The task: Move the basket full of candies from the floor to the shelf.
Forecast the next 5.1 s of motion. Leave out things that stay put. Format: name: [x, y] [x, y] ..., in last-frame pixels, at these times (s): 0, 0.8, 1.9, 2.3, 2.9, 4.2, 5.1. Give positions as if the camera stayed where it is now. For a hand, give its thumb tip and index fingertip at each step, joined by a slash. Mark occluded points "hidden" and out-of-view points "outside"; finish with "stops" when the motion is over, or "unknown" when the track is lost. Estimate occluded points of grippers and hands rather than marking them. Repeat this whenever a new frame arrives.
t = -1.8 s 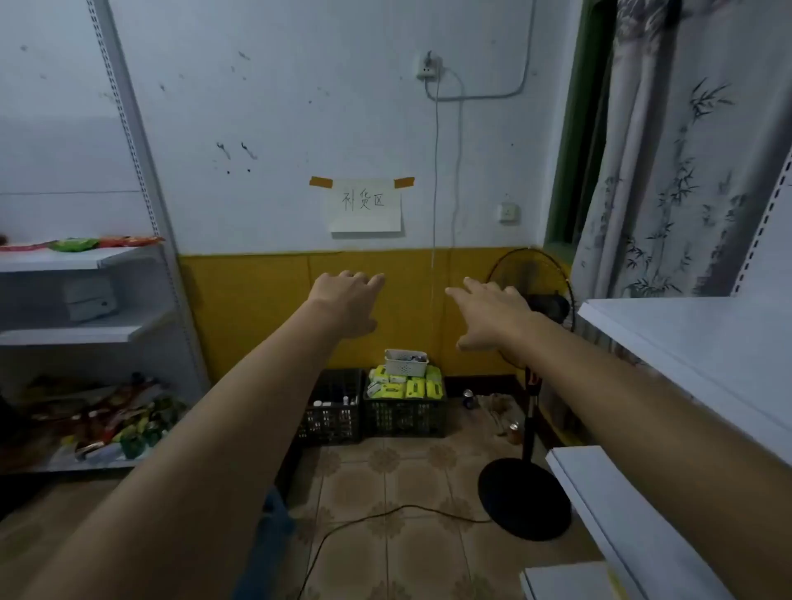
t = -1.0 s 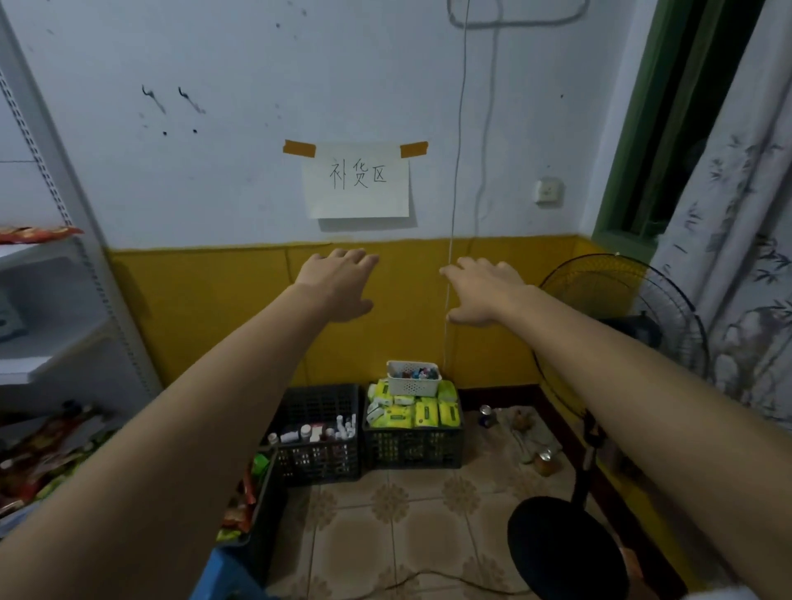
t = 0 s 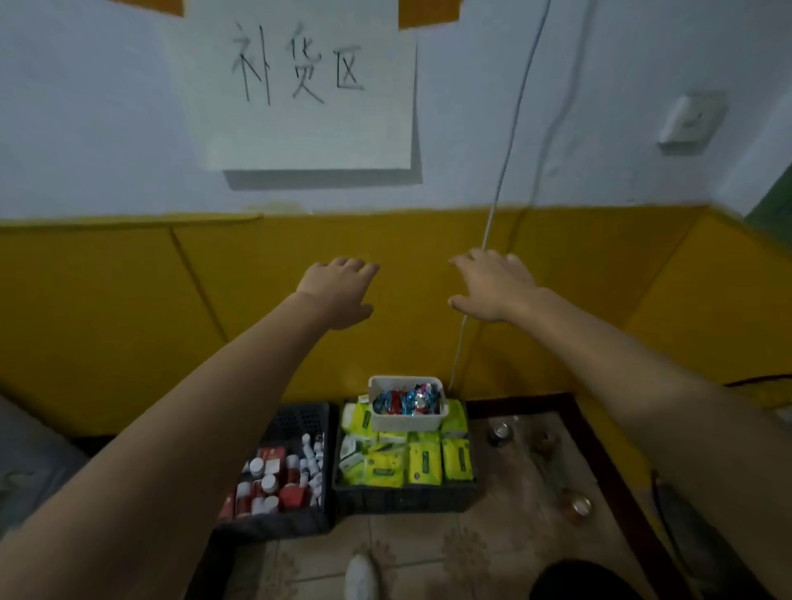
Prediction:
white perforated plastic basket: [407, 403] [405, 395] [415, 370] [410, 406] outside hidden hidden
pile of mixed-color candies: [407, 401] [405, 395] [409, 368] [407, 401] outside hidden hidden
left hand: [374, 303]/[376, 255] [377, 402]/[367, 414] [364, 398]/[369, 395] [361, 381]/[361, 384] outside unknown
right hand: [445, 298]/[452, 258] [442, 407]/[448, 413] [462, 382]/[459, 379] [463, 448]/[462, 450] outside unknown

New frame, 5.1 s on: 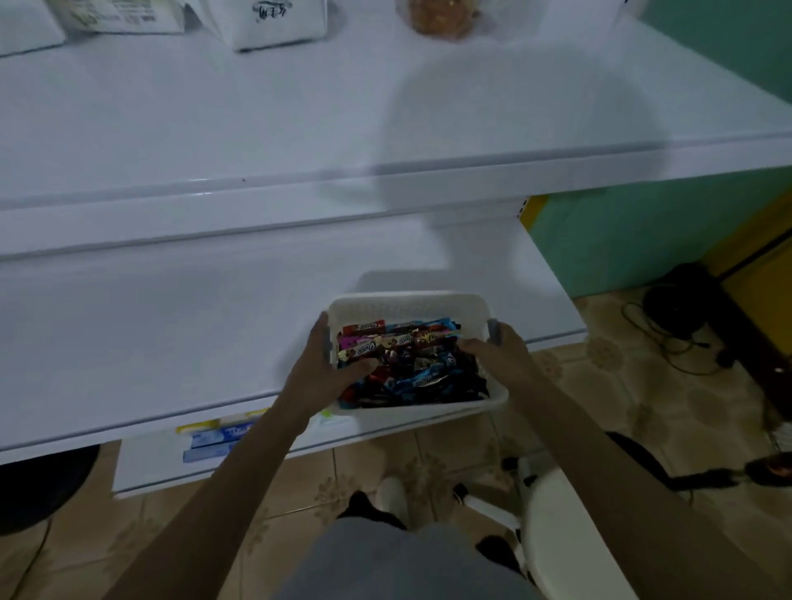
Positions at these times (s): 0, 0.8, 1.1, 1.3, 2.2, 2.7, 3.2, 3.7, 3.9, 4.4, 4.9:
white perforated plastic basket: [415, 353] [427, 305] [434, 295] [435, 298] [433, 303] [435, 305] [435, 291] [427, 285] [426, 279] [397, 246] [383, 241]
pile of mixed-color candies: [407, 364] [425, 319] [432, 307] [432, 308] [431, 307] [431, 305] [428, 289] [425, 286] [423, 283] [393, 251] [380, 246]
left hand: [383, 358]/[343, 305] [385, 304]/[343, 287] [395, 304]/[358, 304] [395, 319]/[366, 316] [391, 331]/[389, 317] [393, 332]/[391, 321] [386, 312]/[382, 298] [371, 301]/[379, 292] [368, 291]/[371, 284] [343, 258]/[340, 255] [341, 231]/[336, 238]
right hand: [460, 333]/[491, 316] [469, 278]/[486, 264] [464, 268]/[467, 250] [473, 272]/[464, 257] [468, 273]/[459, 266] [472, 272]/[463, 262] [475, 267]/[469, 255] [474, 262]/[469, 252] [474, 259]/[471, 248] [446, 242]/[451, 239] [430, 241]/[434, 235]

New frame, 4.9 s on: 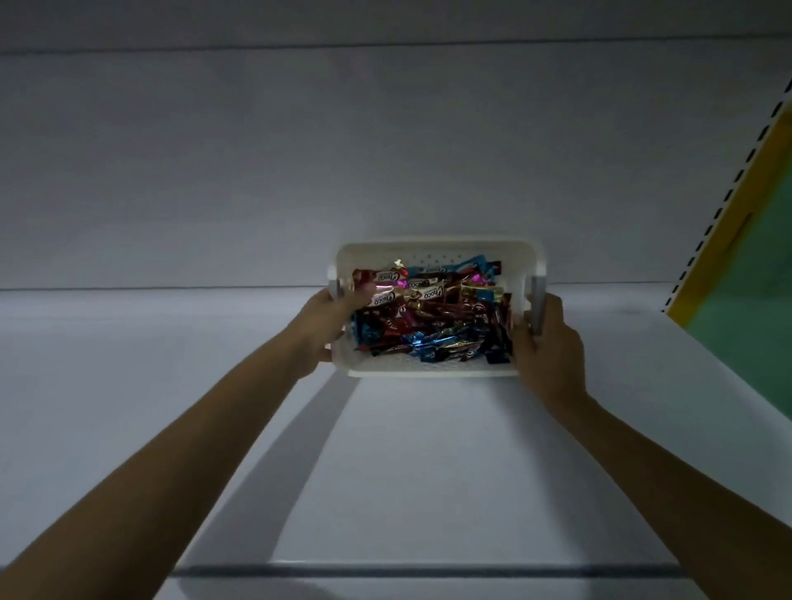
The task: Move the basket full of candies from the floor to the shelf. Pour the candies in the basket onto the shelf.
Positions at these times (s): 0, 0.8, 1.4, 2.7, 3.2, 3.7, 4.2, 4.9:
white perforated plastic basket: [437, 307] [429, 294] [424, 284] [433, 237] [603, 302] [693, 354] [685, 353] [693, 342]
pile of mixed-color candies: [432, 314] [417, 314] [431, 361] [422, 375] stops
left hand: [368, 276]/[365, 295] [410, 390]/[340, 342] [430, 404]/[348, 325] [427, 389]/[374, 333] [594, 380]/[557, 310] [693, 366]/[667, 330] [682, 326]/[617, 317] [476, 450]/[455, 404]
right hand: [517, 316]/[525, 308] [501, 316]/[499, 324] [496, 292]/[496, 305] [517, 295]/[516, 308] [646, 402]/[613, 422] [791, 392]/[789, 411] [788, 377]/outside [554, 434]/[544, 437]

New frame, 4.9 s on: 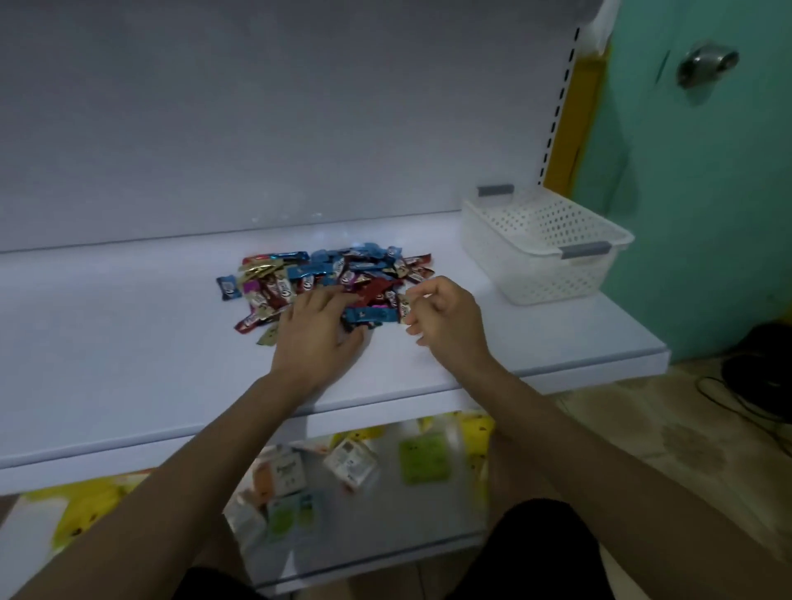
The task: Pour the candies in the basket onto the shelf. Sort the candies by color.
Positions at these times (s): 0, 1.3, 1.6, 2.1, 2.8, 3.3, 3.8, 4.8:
pile of mixed-color candies: [332, 287] [320, 281] [319, 285] [307, 284] [297, 280] [296, 281] [280, 280] [261, 269]
left hand: [367, 326]/[353, 301] [316, 316]/[293, 277] [322, 319]/[288, 270] [323, 316]/[317, 277] [325, 314]/[310, 256] [302, 301]/[302, 272] [278, 273]/[281, 258] [244, 276]/[249, 250]
right hand: [418, 299]/[410, 301] [347, 265]/[364, 253] [330, 275]/[352, 257] [327, 270]/[349, 253] [332, 273]/[346, 253] [333, 268]/[349, 253] [318, 260]/[341, 251] [283, 276]/[269, 263]

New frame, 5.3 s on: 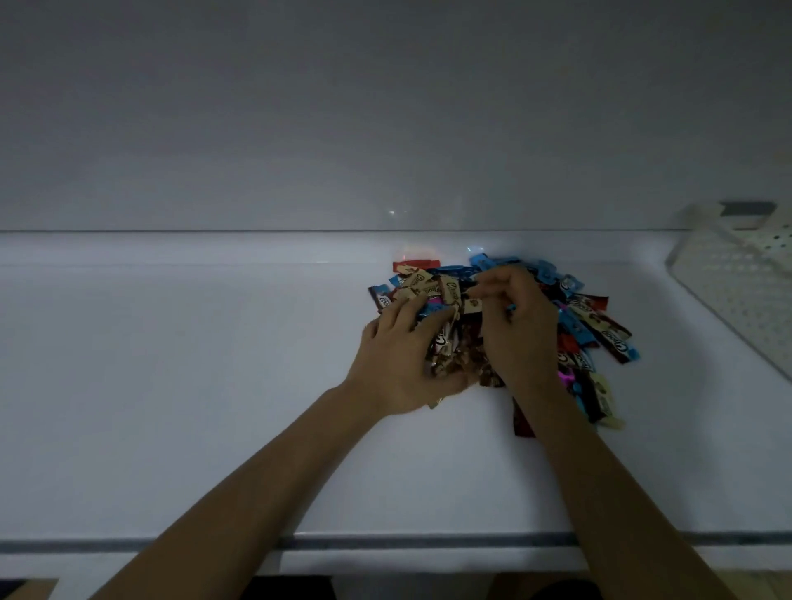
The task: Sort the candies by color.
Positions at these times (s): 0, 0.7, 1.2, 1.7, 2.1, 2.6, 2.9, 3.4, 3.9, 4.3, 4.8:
pile of mixed-color candies: [520, 332] [544, 325] [534, 331] stops
handful of gold, red and blue candies: [439, 344] [431, 308] [412, 284] [391, 316] [393, 331] [402, 351] [414, 335] [385, 295] [267, 303] [50, 351] outside
small bunch of gold candies: hidden hidden hidden hidden hidden hidden hidden [461, 328] [304, 340] [166, 338] [98, 310]
blue wrapped candy: hidden hidden hidden hidden hidden hidden hidden hidden hidden [65, 433] outside
left hand: [474, 375]/[449, 305] [442, 302]/[449, 286] [430, 267]/[437, 260] [408, 305]/[416, 283] [403, 305]/[411, 283] [438, 372]/[417, 299] [434, 349]/[428, 300] [393, 297]/[400, 307] [289, 299]/[306, 301] [57, 332]/[82, 334] outside
right hand: [493, 291]/[480, 279] [482, 301]/[475, 287] [437, 292]/[428, 293] [415, 345]/[422, 324] [437, 333]/[437, 324] [438, 316]/[440, 311] [450, 308]/[450, 308] [464, 291]/[462, 304] [302, 313]/[299, 322] [140, 323]/[156, 323] [73, 300]/[95, 299]

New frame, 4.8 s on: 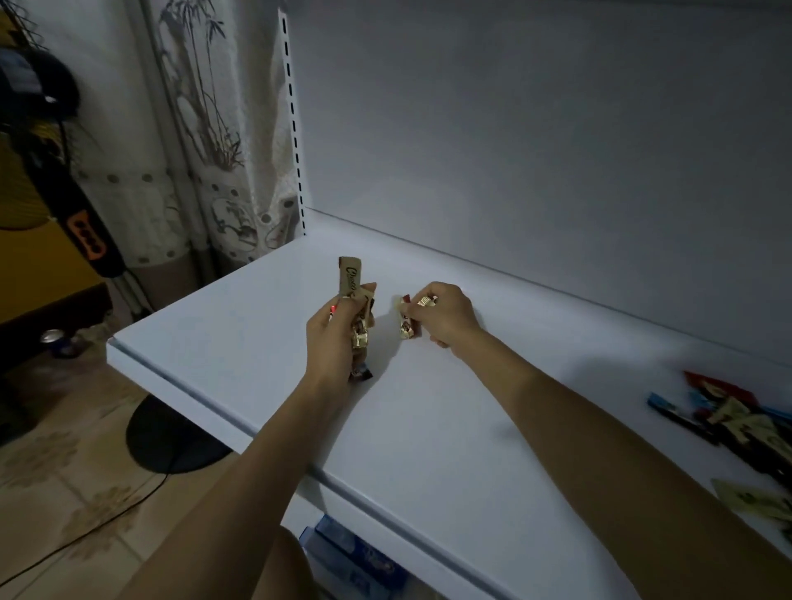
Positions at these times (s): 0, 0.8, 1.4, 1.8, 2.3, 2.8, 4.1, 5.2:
handful of gold, red and blue candies: [354, 315] [353, 316] [335, 315] [430, 336] [439, 353] [373, 324] [378, 323] [396, 338]
small bunch of gold candies: [413, 314] [393, 305] [400, 294] stops
blue wrapped candy: [360, 370] [360, 368] [343, 363] [506, 328] [507, 331] [507, 335] [507, 335] hidden
gold wrapped candy: hidden hidden [339, 317] [455, 302] [495, 324] [410, 293] stops
left hand: [361, 297]/[379, 293] [353, 296]/[373, 285] [341, 295]/[358, 284] [456, 331]/[454, 335] [466, 351]/[471, 350] [395, 309]/[403, 301] [394, 319]/[398, 314] [413, 341]/[414, 343]
right hand: [402, 300]/[414, 305] [403, 312]/[392, 304] [353, 374]/[351, 359] [511, 329]/[511, 329] [486, 317]/[477, 322] [409, 297]/[409, 290] [425, 296]/[430, 301] [468, 304]/[472, 310]

